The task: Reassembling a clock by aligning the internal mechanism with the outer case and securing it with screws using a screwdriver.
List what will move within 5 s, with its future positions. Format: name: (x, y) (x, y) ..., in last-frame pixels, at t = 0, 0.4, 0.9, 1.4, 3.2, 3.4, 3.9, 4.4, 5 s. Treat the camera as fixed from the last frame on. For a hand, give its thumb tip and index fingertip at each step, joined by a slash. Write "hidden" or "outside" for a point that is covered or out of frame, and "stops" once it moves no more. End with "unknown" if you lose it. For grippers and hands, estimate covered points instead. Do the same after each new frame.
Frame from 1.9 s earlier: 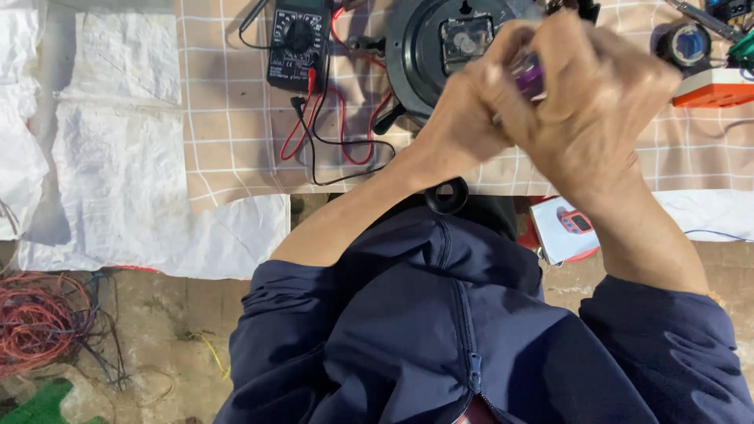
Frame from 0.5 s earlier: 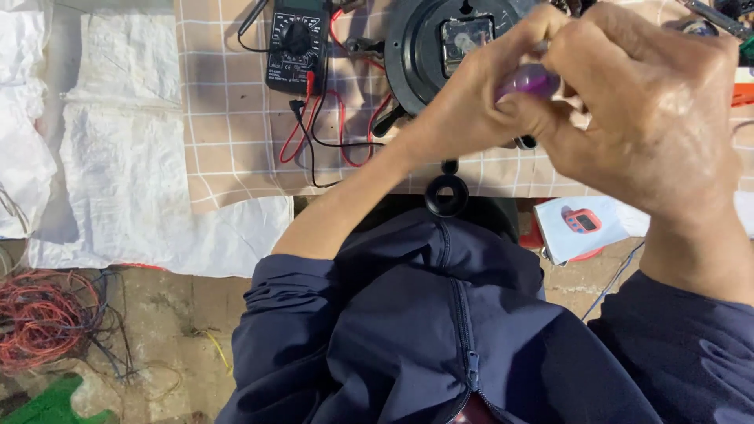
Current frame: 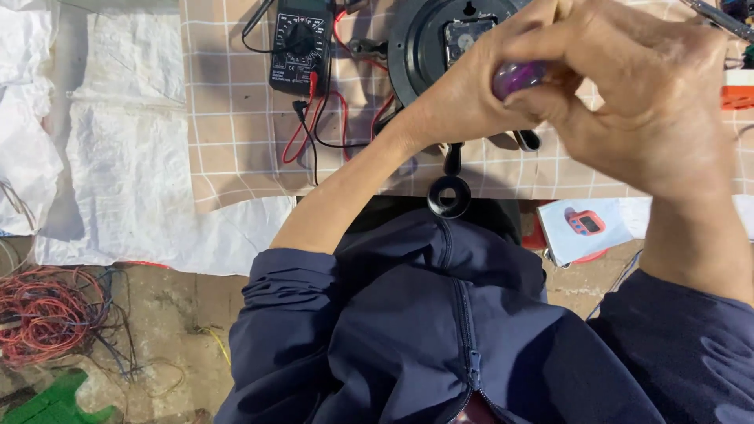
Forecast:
purple-handled screwdriver: (520, 78) (516, 74) (534, 87) (499, 51) (508, 62) (506, 64) (509, 65) (537, 95) (694, 118)
round black clock back plate with mechanism: (465, 42) (465, 42) (465, 42) (465, 42) (465, 42) (465, 42) (465, 42) (465, 42) (471, 67)
left hand: (563, 107)/(564, 60) (571, 93)/(588, 32) (570, 111)/(589, 72) (540, 61)/(546, 46) (555, 68)/(558, 65) (552, 68)/(556, 65) (552, 71)/(556, 66) (560, 108)/(550, 86) (398, 70)/(390, 41)
right hand: (511, 74)/(527, 52) (503, 81)/(515, 32) (509, 81)/(502, 56) (528, 330)/(537, 316) (565, 394)/(529, 388) (522, 419)/(508, 369) (523, 397)/(509, 377) (517, 121)/(500, 53) outside

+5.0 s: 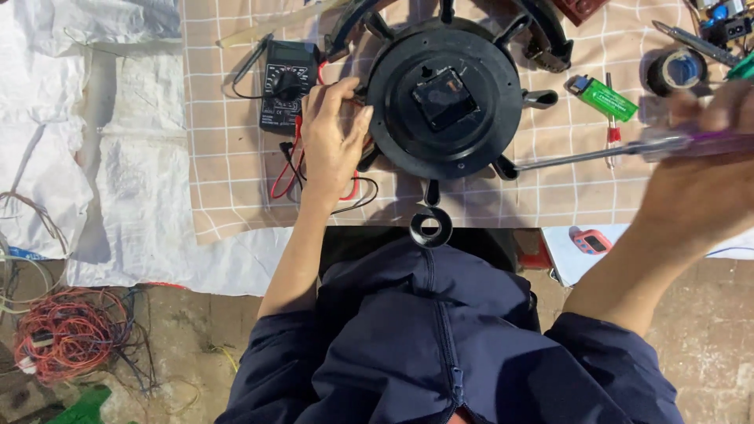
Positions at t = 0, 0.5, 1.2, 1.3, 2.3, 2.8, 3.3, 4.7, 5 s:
purple-handled screwdriver: (654, 146) (562, 123) (552, 148) (554, 146) (543, 152) (537, 155) (534, 157) (564, 118) (590, 106)
round black clock back plate with mechanism: (444, 99) (445, 93) (449, 90) (449, 90) (449, 70) (446, 69) (446, 71) (426, 36) (430, 28)
left hand: (369, 108)/(359, 83) (419, 168)/(382, 91) (377, 130)/(364, 100) (375, 128)/(364, 103) (415, 151)/(405, 167) (416, 153)/(416, 142) (412, 148)/(406, 149) (353, 84)/(333, 105) (356, 78)/(337, 95)
right hand: outside/(742, 125) (522, 123)/(538, 92) (522, 111)/(533, 107) (525, 110)/(536, 107) (530, 105)/(548, 102) (523, 108)/(541, 104) (520, 111)/(537, 106) (533, 135)/(551, 116) (556, 132)/(580, 116)

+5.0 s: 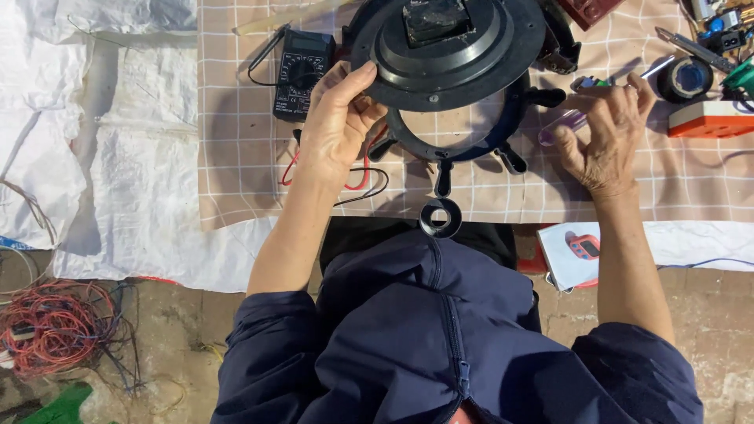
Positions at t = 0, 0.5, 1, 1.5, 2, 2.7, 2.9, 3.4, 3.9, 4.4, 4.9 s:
round black clock back plate with mechanism: (445, 26) (450, 27) (448, 65) (461, 76) (458, 81) stops
left hand: (375, 67)/(356, 82) (378, 64)/(366, 71) (391, 91)/(379, 102) (405, 98)/(391, 110) (395, 97)/(373, 114) (398, 99)/(373, 109) (397, 102)/(373, 107) (398, 101)/(374, 106) (396, 103)/(375, 104) (398, 105)/(374, 108) (398, 105)/(373, 112)
right hand: (561, 130)/(582, 117) (554, 110)/(550, 115) (583, 117)/(577, 124) (534, 96)/(546, 64) (525, 108)/(533, 68) (521, 111)/(532, 71) stops

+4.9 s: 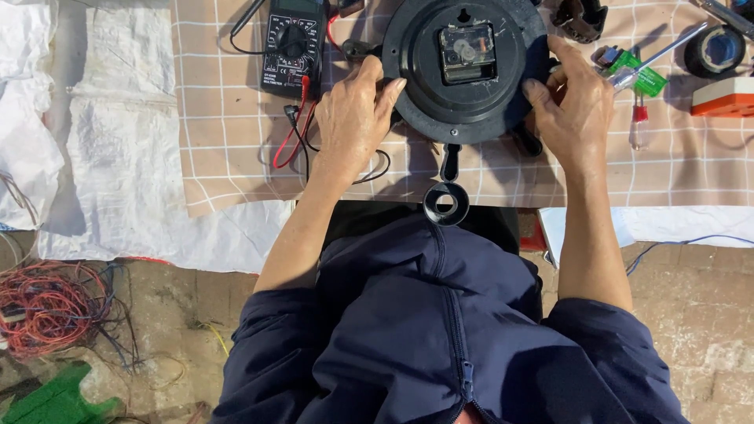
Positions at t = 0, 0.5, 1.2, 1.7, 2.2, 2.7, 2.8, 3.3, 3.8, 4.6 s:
round black clock back plate with mechanism: (465, 57) (465, 56) (467, 55) (467, 53) (466, 53) (468, 52) (468, 52) (470, 53) (478, 48) (462, 54)
left hand: (402, 81)/(373, 89) (402, 78)/(377, 69) (413, 94)/(390, 56) (387, 85)/(380, 61) (381, 84)/(375, 58) (371, 80)/(367, 58) (369, 79)/(367, 58) (371, 82)/(372, 55) (376, 71)/(375, 56) (394, 71)/(395, 66)
right hand: (532, 87)/(551, 37) (532, 83)/(552, 37) (531, 76)/(555, 37) (536, 72)/(554, 37) (536, 73)/(555, 37) (547, 69)/(557, 33) (552, 70)/(561, 30) (556, 61)/(552, 42) (563, 60)/(557, 40) (566, 87)/(556, 69)

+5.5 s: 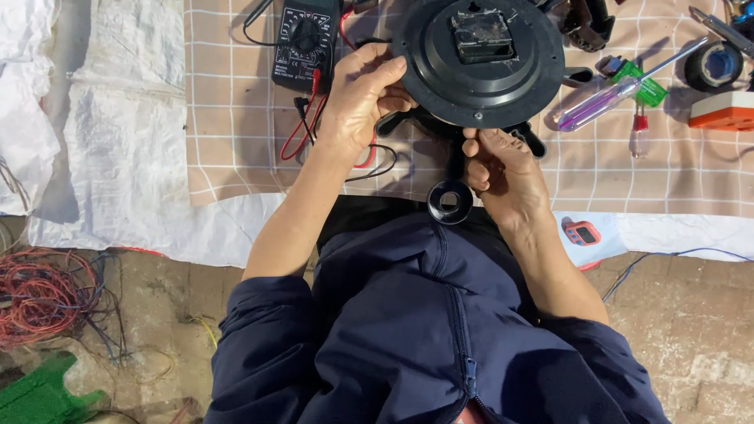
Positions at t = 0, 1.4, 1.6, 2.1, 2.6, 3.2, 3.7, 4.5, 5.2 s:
round black clock back plate with mechanism: (481, 45) (482, 43) (482, 43) (486, 27) (490, 24) (499, 8) (499, 12) (511, 17) (476, 21)
left hand: (407, 61)/(407, 61) (409, 66)/(406, 61) (411, 63)/(407, 60) (411, 50)/(403, 58) (411, 43)/(408, 52) (470, 99)/(476, 63) (499, 65)/(480, 55) (460, 51)/(468, 48) (444, 75)/(429, 61)
right hand: (485, 128)/(469, 131) (489, 129)/(479, 132) (491, 127)/(481, 130) (565, 119)/(559, 119) (544, 77)/(542, 92) (582, 40)/(565, 73) (558, 49)/(532, 76) (533, 57)/(505, 77) (570, 54)/(570, 85)

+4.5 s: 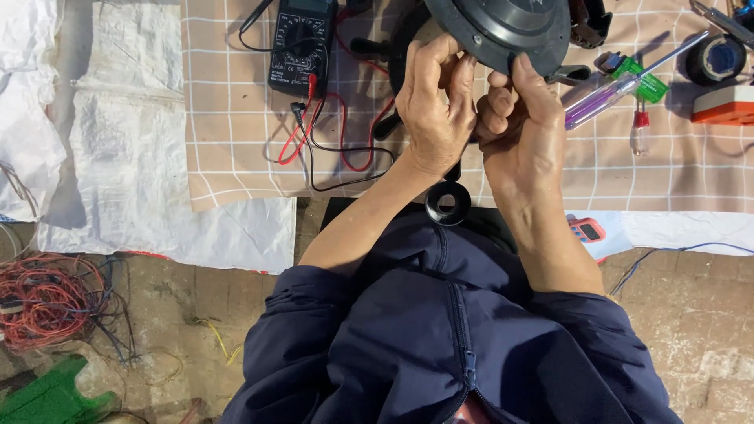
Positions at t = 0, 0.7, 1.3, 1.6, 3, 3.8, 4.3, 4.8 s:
round black clock back plate with mechanism: (502, 19) (465, 25) (470, 25) (481, 37) (468, 46) (474, 55) (474, 51) (480, 48)
left hand: (452, 54)/(460, 51) (433, 81)/(418, 66) (377, 55)/(384, 48) (397, 55)/(385, 52) (390, 61)/(384, 31) (400, 70)/(390, 33) (403, 68)/(388, 28) (399, 45)/(396, 28)
right hand: (525, 58)/(498, 79) (562, 55)/(562, 87) (560, 57)/(551, 83) (517, 107)/(537, 143) (550, 65)/(556, 44) (543, 84)/(553, 56) (547, 68)/(559, 42) (557, 64)/(569, 32)

